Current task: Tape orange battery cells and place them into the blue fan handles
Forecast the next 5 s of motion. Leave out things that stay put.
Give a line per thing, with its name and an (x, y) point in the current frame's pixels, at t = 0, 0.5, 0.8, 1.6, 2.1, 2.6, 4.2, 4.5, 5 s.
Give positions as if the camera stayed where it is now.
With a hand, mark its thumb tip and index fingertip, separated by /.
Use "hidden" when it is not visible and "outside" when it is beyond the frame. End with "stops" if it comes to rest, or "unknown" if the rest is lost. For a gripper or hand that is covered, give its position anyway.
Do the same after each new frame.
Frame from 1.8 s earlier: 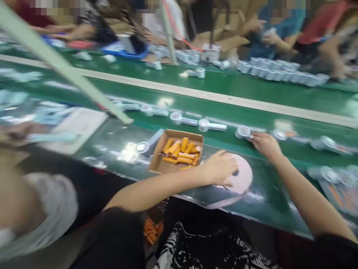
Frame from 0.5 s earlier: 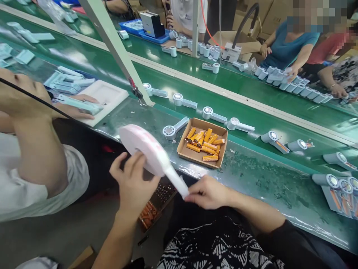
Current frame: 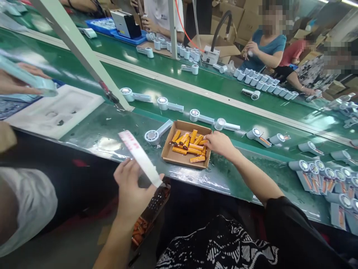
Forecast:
white foam tape roll: (140, 158) (187, 164) (194, 164) (208, 164) (236, 162) (236, 162) (239, 162) (220, 154) (166, 151)
orange battery cell: hidden (224, 147) (226, 156) (247, 159) (292, 159) hidden (266, 142) stops
light blue fan housing: (227, 125) (227, 125) (227, 125) (227, 125) (251, 129) (251, 139) (257, 137) stops
left hand: (159, 173)/(147, 161) (179, 179)/(190, 167) (189, 180)/(197, 168) (220, 180)/(219, 165) (243, 129)/(238, 131) (242, 140)/(242, 139) (223, 173)/(234, 166) (210, 172)/(218, 155) (165, 167)/(169, 154)
right hand: (209, 142)/(208, 139) (224, 161)/(224, 160) (226, 173)/(222, 175) (254, 157)/(249, 151) (283, 164)/(299, 158) unknown

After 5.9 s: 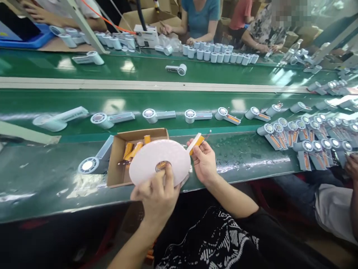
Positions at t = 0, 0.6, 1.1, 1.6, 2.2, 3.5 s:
white foam tape roll: (161, 165) (197, 162) stops
orange battery cell: (196, 144) (237, 116) (222, 109) (220, 116) (216, 119) (230, 116)
light blue fan housing: (197, 116) (197, 116) (206, 117) (210, 119) (210, 117) (223, 118)
left hand: (175, 176)/(170, 163) (205, 128)/(202, 129) (204, 121)/(205, 120) (208, 117)/(209, 115) (201, 138)/(203, 131) (222, 121)/(220, 118)
right hand: (190, 150)/(192, 143) (236, 118)/(239, 109) (218, 111)/(217, 111) (217, 118)/(216, 119) (212, 120)/(211, 121) (226, 117)/(227, 116)

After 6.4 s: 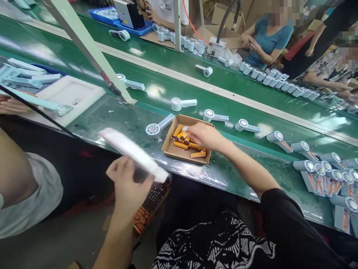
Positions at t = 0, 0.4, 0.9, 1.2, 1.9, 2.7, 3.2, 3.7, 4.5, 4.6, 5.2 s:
white foam tape roll: (134, 154) (167, 150) (190, 149) (194, 151) (219, 159) (245, 165) stops
orange battery cell: hidden hidden (218, 134) (252, 155) (264, 156) (314, 158) (293, 139) (285, 142) (278, 143) (277, 145) (281, 144)
light blue fan housing: (247, 126) (247, 126) (247, 126) (247, 126) (247, 126) (257, 134) hidden hidden (270, 140) (268, 142) (276, 143)
left hand: (154, 167)/(143, 157) (172, 165)/(174, 153) (191, 169)/(191, 154) (197, 168)/(200, 156) (226, 175)/(226, 161) (266, 137)/(264, 135) unknown
right hand: (189, 144)/(184, 140) (201, 137)/(201, 136) (213, 136)/(210, 133) (236, 160)/(233, 153) (250, 160)/(247, 150) (309, 158)/(312, 151) (283, 140)/(286, 134) (276, 143)/(276, 139) (275, 144)/(270, 145) (275, 145)/(270, 146) (279, 147)/(275, 147)

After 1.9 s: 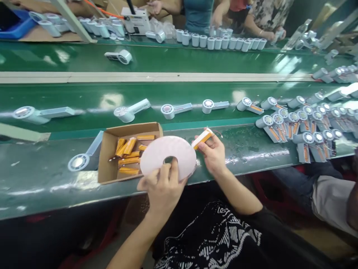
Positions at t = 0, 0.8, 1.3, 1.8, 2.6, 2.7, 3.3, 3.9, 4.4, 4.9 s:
white foam tape roll: (168, 159) (202, 149) (202, 149) (202, 149) (202, 149) (202, 149) (202, 149) (202, 149) (202, 149) (188, 153)
orange battery cell: (202, 139) (266, 112) (246, 98) (242, 104) (237, 108) (236, 111) (240, 108) (246, 107) (250, 105) (254, 110)
light blue fan housing: (215, 106) (220, 106) hidden hidden (232, 108) (230, 110) (237, 109) (242, 107) (243, 102) (247, 107)
left hand: (184, 170)/(176, 157) (223, 108)/(221, 106) unknown
right hand: (196, 146)/(199, 134) (256, 116)/(262, 106) (237, 104)/(239, 97) (236, 110)/(235, 105) (235, 111)/(232, 113) (235, 112)/(232, 114) (240, 111)/(238, 113) (243, 109)/(242, 110) (248, 109)/(246, 109) (219, 151)/(212, 146)

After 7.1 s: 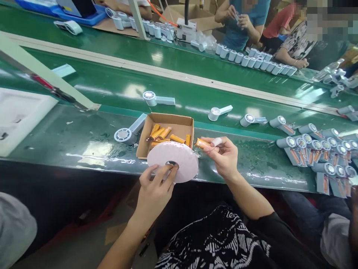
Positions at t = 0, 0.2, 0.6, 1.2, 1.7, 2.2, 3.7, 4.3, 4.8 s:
white foam tape roll: (173, 162) (178, 162) (182, 162) (177, 156) (195, 160) (219, 157) (216, 149) (224, 161) (163, 173)
orange battery cell: (204, 144) (205, 147) (208, 149) (206, 148) (231, 151) (294, 163) (268, 129) (278, 130) (286, 130)
light blue fan housing: (253, 120) (253, 120) (253, 120) (253, 120) (253, 120) (253, 120) (267, 125) (274, 125) (274, 125)
left hand: (168, 177)/(178, 167) (174, 175)/(183, 167) (178, 175)/(190, 164) (170, 172)/(187, 160) (206, 173)/(209, 165) (235, 160)/(239, 151) (272, 118)/(267, 120) (217, 175)/(223, 167) (168, 182)/(162, 174)
right hand: (203, 148)/(211, 147) (206, 152)/(213, 153) (212, 152)/(216, 153) (208, 156)/(203, 144) (235, 152)/(240, 142) (310, 158)/(320, 154) (261, 126)/(265, 129) (256, 123)/(254, 124) (177, 137)/(171, 131)

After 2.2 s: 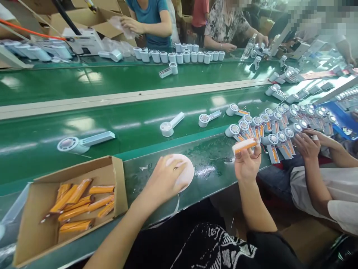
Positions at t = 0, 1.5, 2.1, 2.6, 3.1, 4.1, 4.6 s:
white foam tape roll: (178, 172) (174, 163) (182, 176) (84, 250) (99, 217) (165, 174) (165, 175)
orange battery cell: (245, 146) (220, 118) (227, 116) (234, 114) stops
orange battery cell: hidden hidden hidden hidden (86, 202) (242, 125) (239, 150)
light blue fan housing: (209, 118) (216, 116) (223, 112) stops
light blue fan housing: (171, 124) (171, 124) (171, 124) (171, 124) (171, 124) (171, 124) (204, 119)
left hand: (186, 174)/(189, 160) (209, 111)/(208, 113) (171, 202)/(176, 189) outside (99, 237)/(91, 229) (169, 195)/(169, 179) (207, 113)/(204, 116)
right hand: (243, 147)/(253, 136) (207, 121)/(212, 122) (178, 133)/(183, 131) (101, 183)/(93, 178) (93, 201)/(128, 186) (237, 126)/(250, 113) (240, 150)/(244, 142)

